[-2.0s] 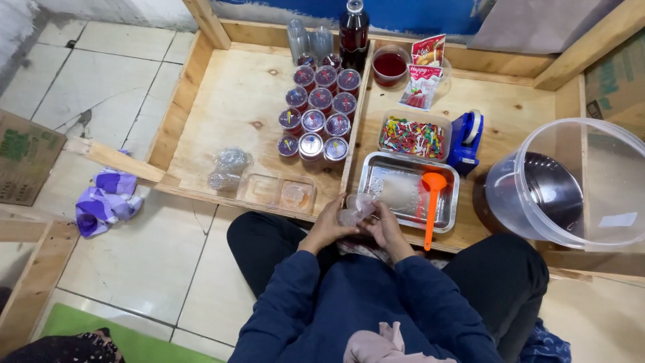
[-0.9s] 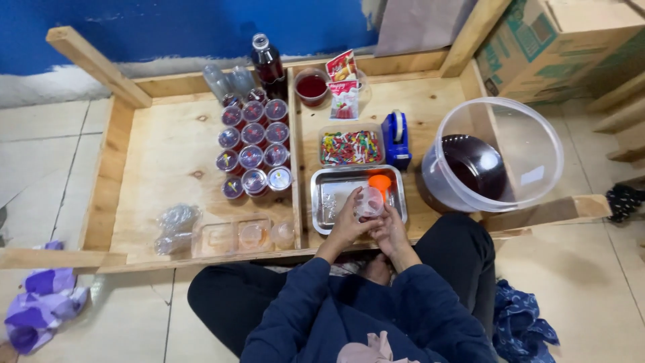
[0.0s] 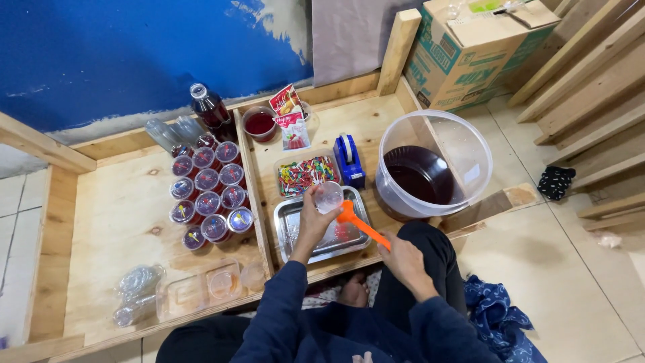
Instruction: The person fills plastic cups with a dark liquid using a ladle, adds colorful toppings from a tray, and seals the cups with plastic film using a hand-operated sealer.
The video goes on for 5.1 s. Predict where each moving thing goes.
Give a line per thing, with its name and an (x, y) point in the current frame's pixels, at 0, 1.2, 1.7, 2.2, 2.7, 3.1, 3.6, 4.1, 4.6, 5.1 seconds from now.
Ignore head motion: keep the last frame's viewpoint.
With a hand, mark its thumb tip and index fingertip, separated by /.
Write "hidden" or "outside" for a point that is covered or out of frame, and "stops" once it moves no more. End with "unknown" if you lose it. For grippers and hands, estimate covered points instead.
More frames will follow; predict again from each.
orange plastic ladle: (363, 225) (404, 176) (412, 175) (404, 172) (397, 169) (408, 181) (422, 196) (400, 175) (389, 171) (414, 162)
small clear plastic cup: (328, 198) (352, 209) (354, 210) (351, 211) (349, 212) (348, 215) (348, 213) (350, 216) (347, 217) (344, 220)
left hand: (344, 210)/(317, 186) (365, 226)/(343, 198) (366, 227)/(344, 199) (363, 229)/(342, 201) (361, 229)/(339, 201) (360, 231)/(339, 203) (359, 230)/(338, 202) (361, 232)/(341, 204) (358, 233)/(338, 206) (355, 236)/(335, 208)
right hand: (379, 246)/(381, 234) (413, 177)/(414, 181) (426, 169)/(426, 173) (426, 177)/(427, 181) (404, 164)/(406, 165) (420, 164)/(421, 167) (425, 184)/(425, 185) (407, 169)/(408, 171) (398, 157)/(399, 163) (422, 159)/(423, 164)

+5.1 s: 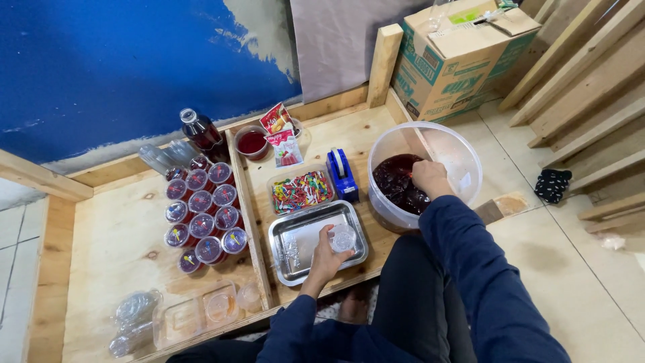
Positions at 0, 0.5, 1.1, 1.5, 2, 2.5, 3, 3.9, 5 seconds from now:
orange plastic ladle: (410, 174) (426, 204) (406, 188) (399, 202) hidden hidden hidden hidden (407, 171)
right hand: (418, 171)/(419, 175) (430, 188)/(430, 189) (414, 187)/(414, 185) (407, 195)/(406, 195) (423, 172)/(423, 177) (391, 185)/(392, 191) (422, 175)/(422, 181) (418, 169)/(419, 174) (418, 162)/(418, 164)

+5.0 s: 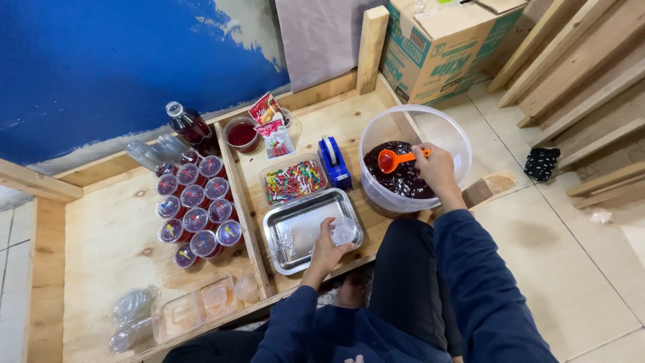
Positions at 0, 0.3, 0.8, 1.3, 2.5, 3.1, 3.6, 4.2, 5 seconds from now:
orange plastic ladle: (401, 158) (403, 162) (411, 158) (424, 165) (389, 189) (403, 165) (399, 174) (418, 165) (399, 182)
small clear plastic cup: (343, 231) (344, 231) (347, 220) (363, 193) (360, 189) stops
left hand: (354, 246)/(333, 219) (354, 246)/(333, 218) (358, 236)/(338, 209) (376, 211)/(352, 182) (375, 204)/(350, 175) stops
right hand: (412, 149)/(412, 151) (415, 148)/(413, 152) (449, 144)/(438, 151) (478, 148)/(460, 156) (419, 212)/(412, 202) (419, 172)/(418, 168) (419, 164)/(415, 167) (468, 156)/(455, 155) (441, 194)/(433, 188)

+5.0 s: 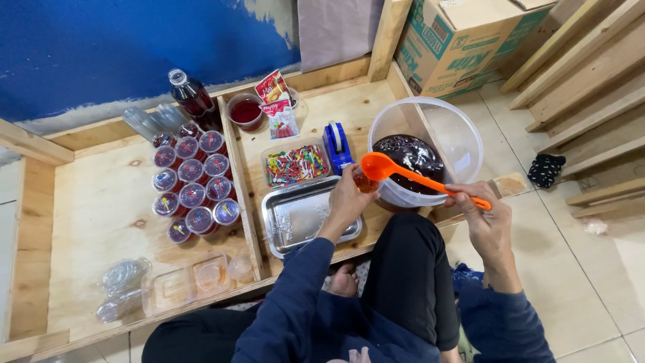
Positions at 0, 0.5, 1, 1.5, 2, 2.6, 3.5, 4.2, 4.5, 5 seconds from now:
orange plastic ladle: (413, 176) (405, 184) (412, 166) (406, 172) (430, 165) (418, 175) (430, 169) (411, 175) (431, 164) (388, 182)
small clear plastic cup: (366, 180) (368, 181) (367, 180) (365, 182) (366, 183) (365, 183) (367, 181) (358, 186) (358, 187) (335, 192)
left hand: (381, 197)/(360, 166) (382, 196)/(361, 166) (381, 197)/(359, 166) (379, 199)/(357, 169) (380, 200)/(358, 169) (380, 198)/(359, 168) (381, 198)/(359, 168) (372, 201)/(350, 172) (371, 201)/(350, 174) (351, 204)/(328, 178)
right hand: (456, 192)/(448, 185) (443, 214)/(435, 207) (432, 168)/(428, 166) (427, 162)/(421, 164) (485, 164)/(473, 160) (468, 185)/(456, 181) (480, 186)/(467, 181) (436, 165)/(429, 166) (483, 163)/(471, 159) (429, 180)/(418, 179)

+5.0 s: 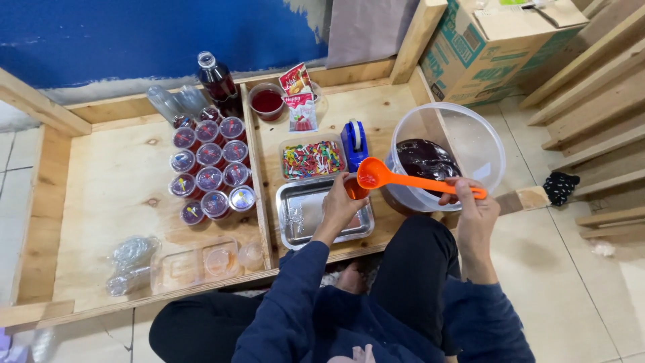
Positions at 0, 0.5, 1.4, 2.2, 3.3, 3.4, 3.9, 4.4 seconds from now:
orange plastic ladle: (411, 182) (350, 196) (332, 219) (345, 213) (339, 215) stops
small clear plastic cup: (356, 188) (324, 200) (320, 210) (318, 218) (316, 222) stops
left hand: (370, 201)/(349, 173) (335, 212)/(314, 188) (330, 222)/(310, 199) (328, 229)/(307, 207) (318, 231)/(304, 208) (312, 228)/(302, 205) (215, 254)/(217, 240) (203, 272)/(196, 270)
right hand: (457, 182)/(446, 181) (382, 211)/(375, 205) (359, 254)/(355, 245) (351, 243)/(347, 233) (328, 239)/(325, 229) (324, 235)/(321, 227) (249, 253)/(244, 248) (229, 261)/(229, 260)

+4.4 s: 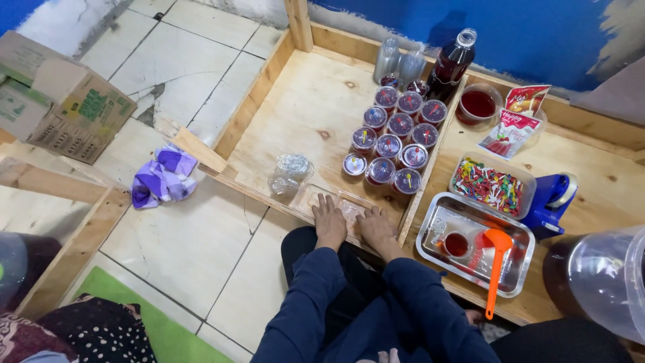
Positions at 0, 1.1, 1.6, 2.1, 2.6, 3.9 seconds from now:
round clear plastic lid: hidden (355, 212) (401, 214) (462, 243) (454, 243) (451, 242)
left hand: (343, 218)/(336, 212) (347, 206)/(342, 204) (399, 225)/(394, 221) (449, 244)/(452, 236) (443, 250)/(448, 232) (445, 237)/(450, 232)
right hand: (360, 221)/(358, 220) (367, 212)/(364, 209) (409, 208)/(407, 214) (473, 247)/(473, 246) (465, 249)/(465, 244) (452, 252)/(456, 236)

